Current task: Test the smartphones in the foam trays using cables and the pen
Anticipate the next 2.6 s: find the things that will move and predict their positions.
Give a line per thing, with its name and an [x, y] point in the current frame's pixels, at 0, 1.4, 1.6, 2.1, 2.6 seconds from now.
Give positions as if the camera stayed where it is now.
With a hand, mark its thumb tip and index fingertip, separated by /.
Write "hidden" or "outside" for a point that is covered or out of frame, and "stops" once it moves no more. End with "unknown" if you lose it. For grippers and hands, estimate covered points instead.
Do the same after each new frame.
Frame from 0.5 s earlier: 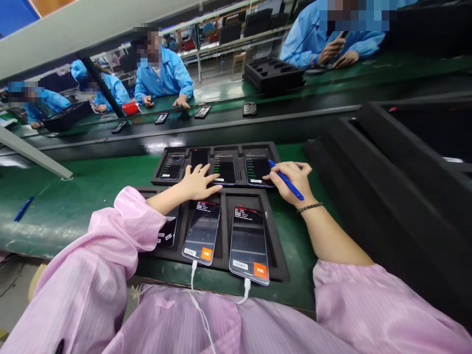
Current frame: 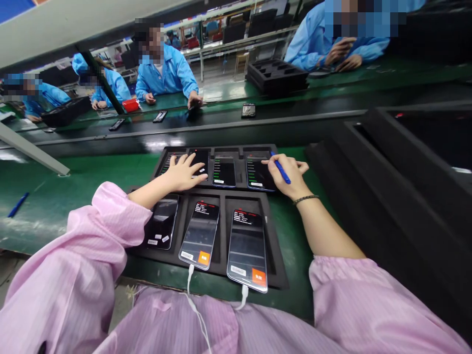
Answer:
blue pen: [281, 169] [261, 165] [263, 165] [277, 160] [272, 220]
left hand: [206, 175]/[203, 165] [163, 170]/[167, 168] [165, 168]/[167, 163] [144, 199]/[154, 185] [133, 301]/[136, 319]
right hand: [269, 163]/[267, 166] [252, 170]/[248, 162] [253, 170]/[250, 162] [261, 166]/[260, 158] [249, 213]/[242, 213]

